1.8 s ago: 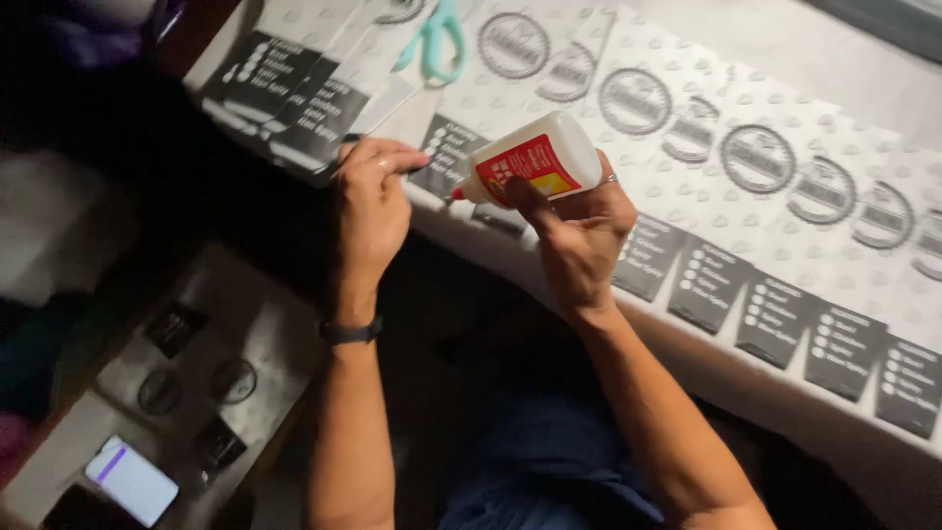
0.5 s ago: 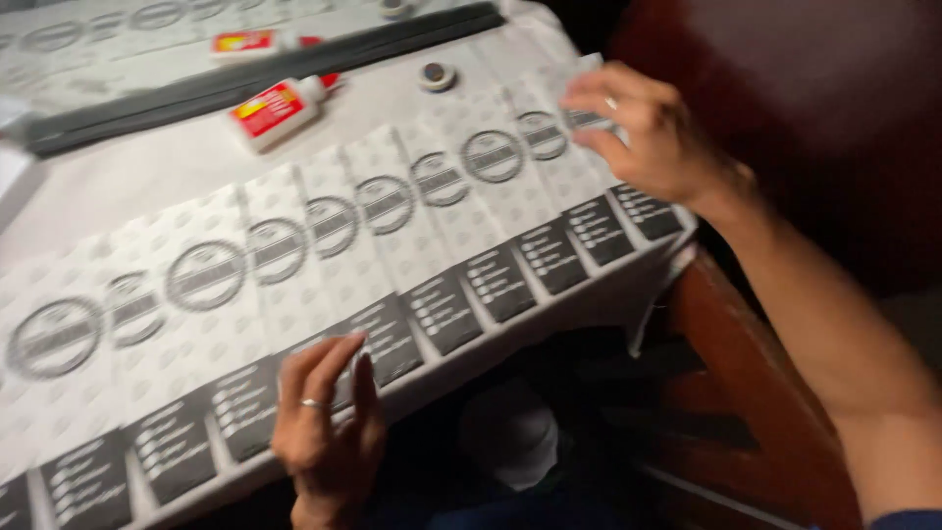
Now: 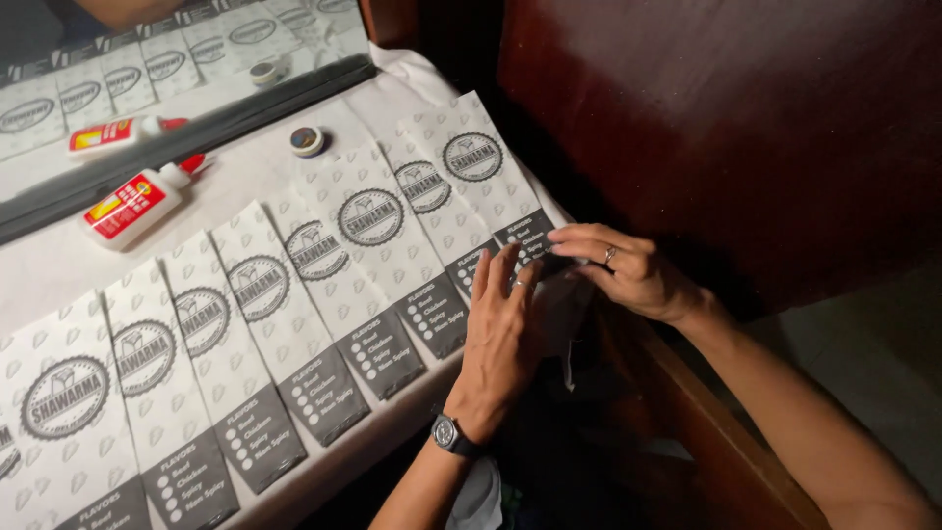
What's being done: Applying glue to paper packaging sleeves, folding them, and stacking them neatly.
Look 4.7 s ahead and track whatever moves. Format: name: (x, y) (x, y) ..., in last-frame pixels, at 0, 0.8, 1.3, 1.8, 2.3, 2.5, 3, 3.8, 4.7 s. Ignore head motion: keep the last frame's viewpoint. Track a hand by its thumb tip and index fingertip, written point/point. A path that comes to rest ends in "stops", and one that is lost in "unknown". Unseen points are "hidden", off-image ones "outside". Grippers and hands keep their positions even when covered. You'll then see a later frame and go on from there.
shawarma paper sleeve: (490, 184) (492, 187) (486, 184) (487, 184) (488, 188) (488, 192) (468, 205) (487, 197) (487, 197)
left hand: (540, 286)/(540, 269) (546, 279)/(540, 285) (531, 272)/(520, 269) (534, 277)/(521, 261) (559, 289)/(539, 268) (532, 327)/(532, 288) (494, 325)/(483, 303) (497, 324)/(482, 302) (489, 311)/(482, 320)
right hand: (565, 265)/(548, 248) (567, 259)/(566, 259) (542, 256)/(559, 232) (552, 246)/(560, 238) (562, 242)/(553, 242) (575, 246)/(550, 245) (520, 292)/(505, 272) (515, 301)/(501, 281) (509, 292)/(523, 293)

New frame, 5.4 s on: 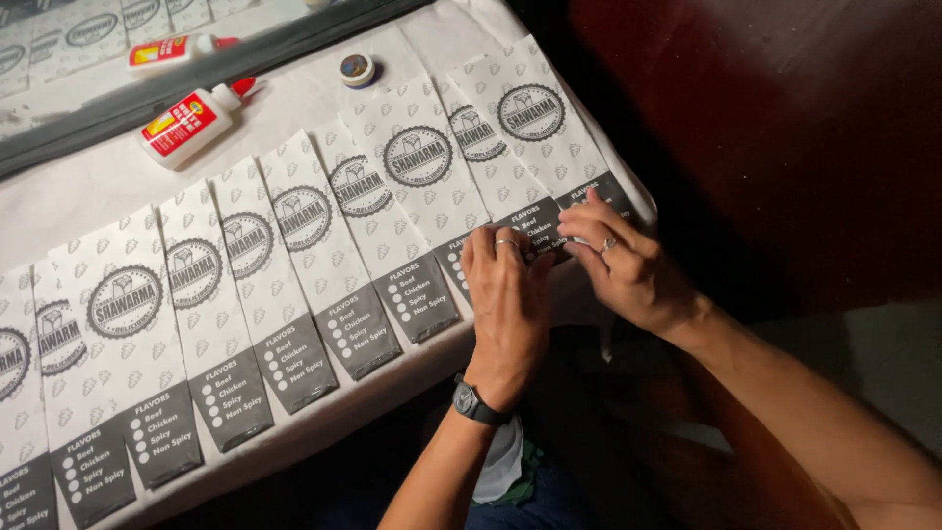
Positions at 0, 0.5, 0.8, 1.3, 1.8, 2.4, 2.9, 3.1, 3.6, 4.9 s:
left hand: (551, 262)/(529, 254) (496, 307)/(499, 287) (475, 314)/(467, 295) (477, 303)/(473, 312) (474, 304)/(461, 296) (471, 296)/(467, 291) (415, 351)/(410, 325) (419, 349)/(413, 333) (423, 331)/(412, 345) (352, 399)/(356, 375)
right hand: (563, 239)/(556, 231) (563, 243)/(533, 237) (501, 295)/(490, 284) (503, 285)/(507, 287) (482, 277)/(491, 260) (486, 263)/(477, 262) (437, 333)/(425, 316) (445, 333)/(433, 322) (439, 317)/(452, 324) (397, 365)/(374, 352)

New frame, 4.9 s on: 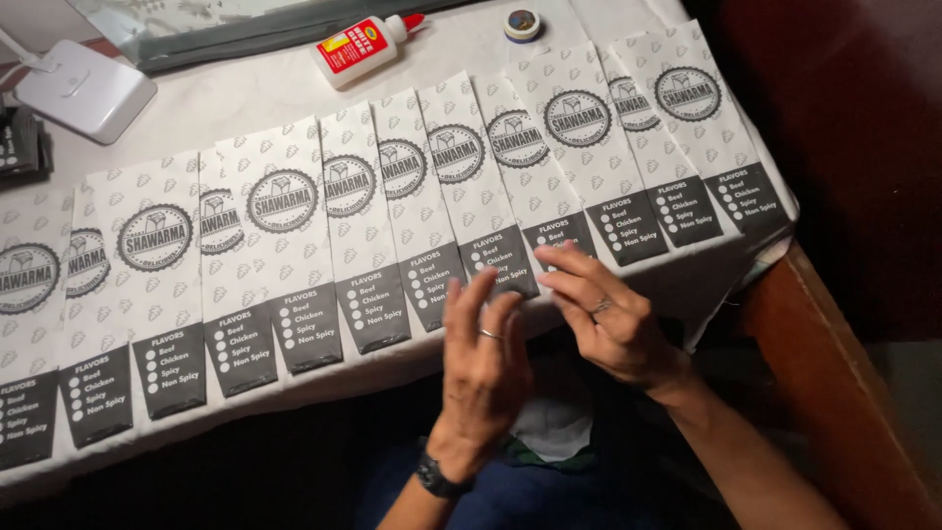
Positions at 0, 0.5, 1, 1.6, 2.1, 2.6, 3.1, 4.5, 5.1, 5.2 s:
left hand: (511, 315)/(517, 295) (476, 313)/(491, 312) (496, 299)/(482, 301) (497, 286)/(492, 277) (441, 337)/(437, 318) (429, 329)/(431, 325) (435, 312)/(419, 302) (356, 354)/(357, 344) (368, 337)/(356, 348) (365, 339)/(349, 339)
right hand: (556, 293)/(539, 276) (530, 304)/(526, 296) (520, 280)/(531, 275) (518, 274)/(519, 268) (536, 290)/(505, 282) (462, 318)/(456, 314) (458, 299)/(468, 289) (388, 345)/(383, 336) (381, 328)/(390, 325) (373, 330)/(380, 319)

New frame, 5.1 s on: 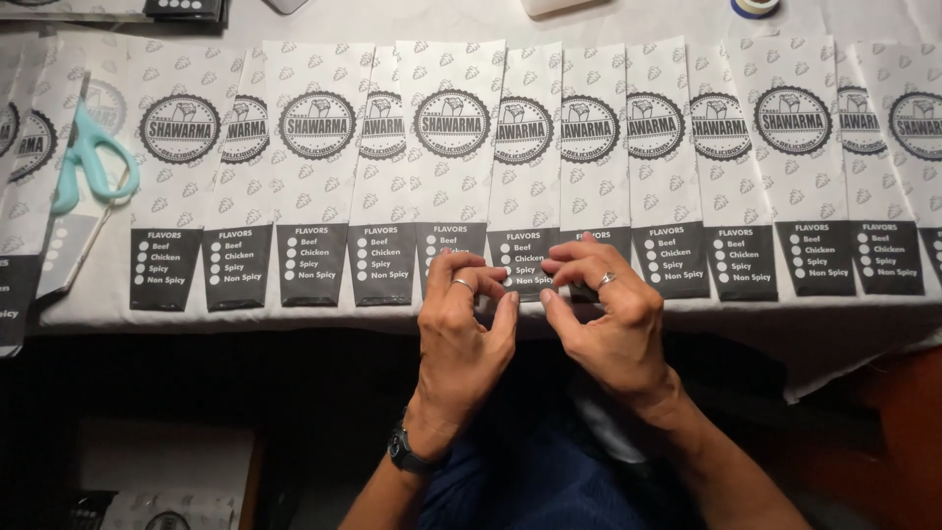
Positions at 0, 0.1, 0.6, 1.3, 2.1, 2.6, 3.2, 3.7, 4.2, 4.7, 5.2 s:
left hand: (511, 289)/(499, 297) (508, 290)/(497, 285) (530, 285)/(512, 270) (442, 308)/(440, 289) (438, 293)/(421, 292) (462, 288)/(430, 274) (365, 311)/(353, 284) (361, 313)/(361, 308) (365, 296)/(345, 292) (389, 293)/(343, 279) (319, 307)/(318, 297)
right hand: (538, 285)/(552, 285) (529, 284)/(545, 275) (544, 283)/(542, 274) (466, 308)/(462, 293) (469, 288)/(477, 281) (471, 292)/(466, 274) (415, 314)/(403, 288) (391, 312)/(396, 309) (389, 297)/(395, 285) (398, 300)/(393, 286) (406, 291)/(376, 269)

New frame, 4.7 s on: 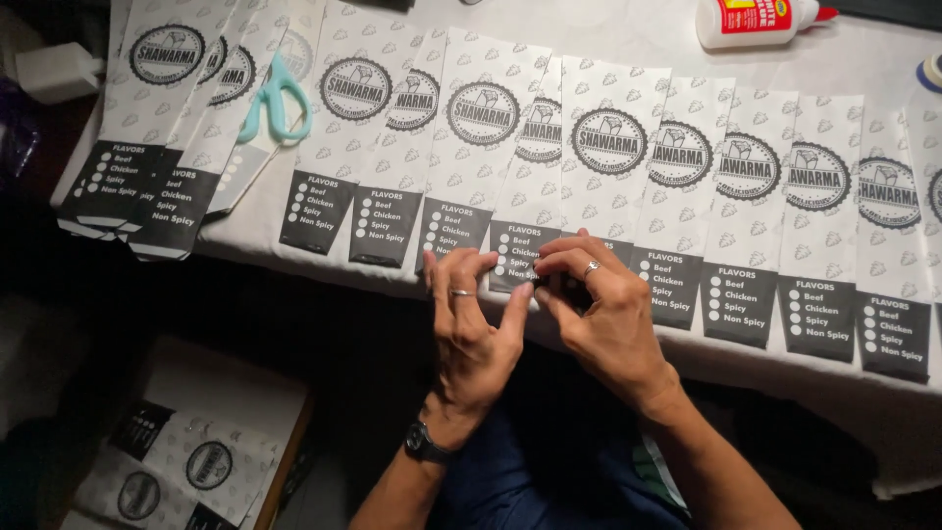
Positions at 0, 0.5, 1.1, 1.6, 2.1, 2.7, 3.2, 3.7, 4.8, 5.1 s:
left hand: (527, 281)/(493, 258) (472, 278)/(481, 269) (427, 280)/(432, 271) (434, 263)/(416, 273) (415, 250)/(413, 242) (371, 257)/(379, 250) (358, 265)/(354, 249) (363, 247)/(348, 255) (337, 239)/(339, 236) (260, 249)/(258, 224)
right hand: (532, 290)/(535, 275) (550, 283)/(536, 255) (463, 287)/(463, 287) (460, 271)/(476, 280) (468, 276)/(464, 258) (472, 268)/(457, 239) (392, 269)/(385, 258) (387, 257)/(400, 266) (396, 256)/(381, 240) (374, 260)/(348, 234)

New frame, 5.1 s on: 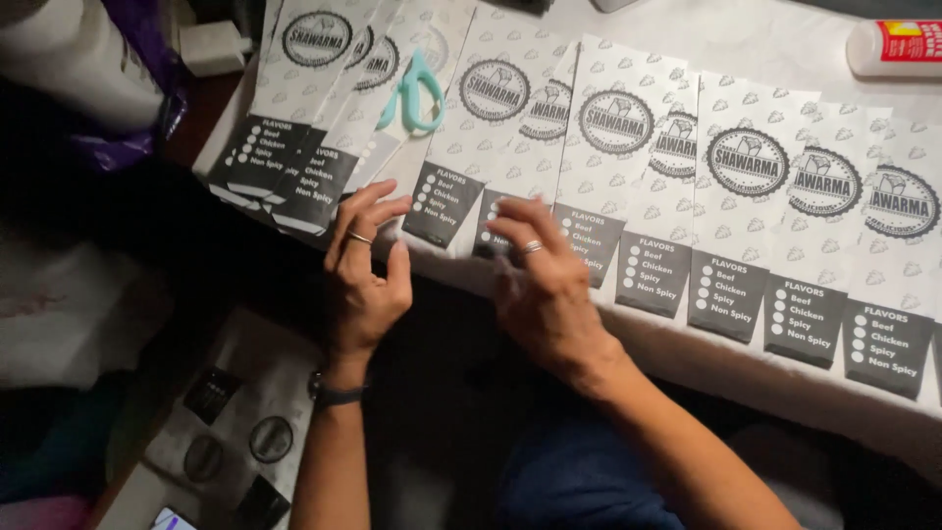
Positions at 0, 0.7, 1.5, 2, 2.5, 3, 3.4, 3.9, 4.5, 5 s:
shawarma paper sleeve: (481, 124) (476, 127) (478, 122) (475, 124) (478, 120) (488, 131) (490, 134) (641, 146) (651, 135) hidden
left hand: (397, 234)/(407, 209) (420, 233)/(416, 231) (409, 220)/(402, 212) (414, 219)/(385, 197) (405, 208)/(393, 197) (381, 193)/(381, 202) (520, 177)/(462, 125) (796, 255)/(712, 182) (767, 178)/(686, 142) (911, 205)/(827, 150)
right hand: (503, 257)/(489, 227) (449, 242)/(451, 247) (459, 234)/(449, 220) (458, 237)/(452, 223) (440, 238)/(461, 223) (759, 309)/(795, 293) outside outside outside outside

